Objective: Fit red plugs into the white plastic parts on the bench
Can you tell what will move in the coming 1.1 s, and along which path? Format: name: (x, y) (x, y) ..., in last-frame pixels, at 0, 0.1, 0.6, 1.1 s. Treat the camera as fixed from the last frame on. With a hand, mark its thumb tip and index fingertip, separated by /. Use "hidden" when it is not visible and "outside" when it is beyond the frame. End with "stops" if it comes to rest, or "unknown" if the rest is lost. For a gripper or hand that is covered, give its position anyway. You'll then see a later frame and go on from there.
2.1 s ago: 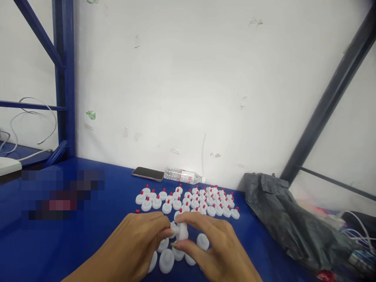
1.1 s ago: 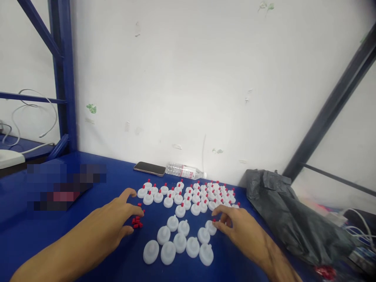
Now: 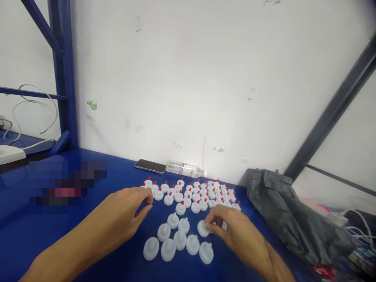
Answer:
white plastic cap: (203, 228) (203, 221) (193, 207) (183, 226)
small red plug: hidden hidden (168, 211) (176, 218)
left hand: (145, 202)/(146, 210) (146, 203)/(147, 211) (161, 207)/(171, 215) (170, 209)/(179, 225)
right hand: (206, 226)/(206, 229) (205, 220)/(207, 226) (194, 211)/(195, 214) (174, 231)/(177, 213)

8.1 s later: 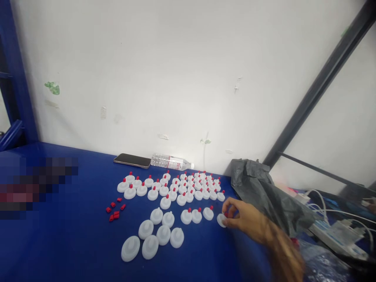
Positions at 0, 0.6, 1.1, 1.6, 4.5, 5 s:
white plastic cap: (177, 237) (177, 237) (177, 239) (176, 232) (189, 227) (187, 235)
right hand: (223, 221)/(222, 216) (192, 234)/(184, 223) (181, 267)/(171, 235) (176, 246)/(171, 233) (187, 223)/(182, 226) (191, 226)/(182, 222)

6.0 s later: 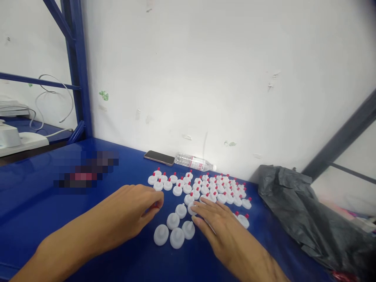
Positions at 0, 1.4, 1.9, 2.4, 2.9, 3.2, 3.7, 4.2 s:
white plastic cap: (192, 209) (193, 209) (197, 215) (204, 209) (196, 218) stops
white plastic cap: (188, 230) (188, 230) (188, 230) (188, 230) (188, 230) (188, 229) (193, 221) (195, 215)
small red plug: hidden hidden (182, 211) (192, 211) (200, 212) hidden hidden hidden
right hand: (197, 219)/(186, 209) (194, 219)/(192, 219) (192, 224)/(190, 220) (203, 211)/(192, 202) (197, 219)/(187, 209) (193, 230)/(184, 225) (198, 221)/(192, 222) (196, 214)/(190, 216)

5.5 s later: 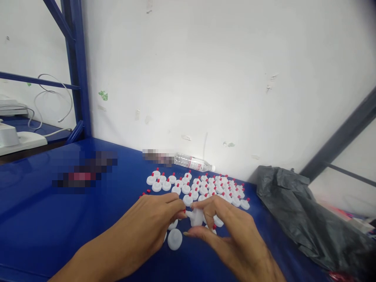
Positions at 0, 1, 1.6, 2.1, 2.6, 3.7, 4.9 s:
white plastic cap: (196, 217) (202, 210) (194, 235) stops
white plastic cap: (175, 239) (175, 239) (175, 239) (175, 239) (187, 225) (191, 209) (221, 201)
small red plug: (184, 211) (192, 204) (194, 231) hidden hidden hidden (196, 227)
right hand: (187, 227)/(204, 234) (196, 214)/(184, 205) (194, 234)/(188, 234) (181, 255)/(172, 242) (187, 229)/(179, 231) (192, 219)/(188, 221) (218, 203)/(206, 203)

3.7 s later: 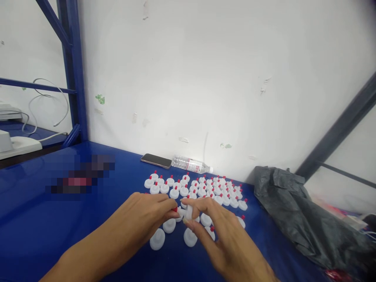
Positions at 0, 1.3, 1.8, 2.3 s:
white plastic cap: (188, 211) (218, 202) hidden hidden
left hand: (169, 210)/(164, 220) (145, 189)/(150, 191) (133, 198)/(133, 199) (134, 196)/(135, 202)
right hand: (189, 221)/(185, 223) (215, 205)/(203, 205) unknown

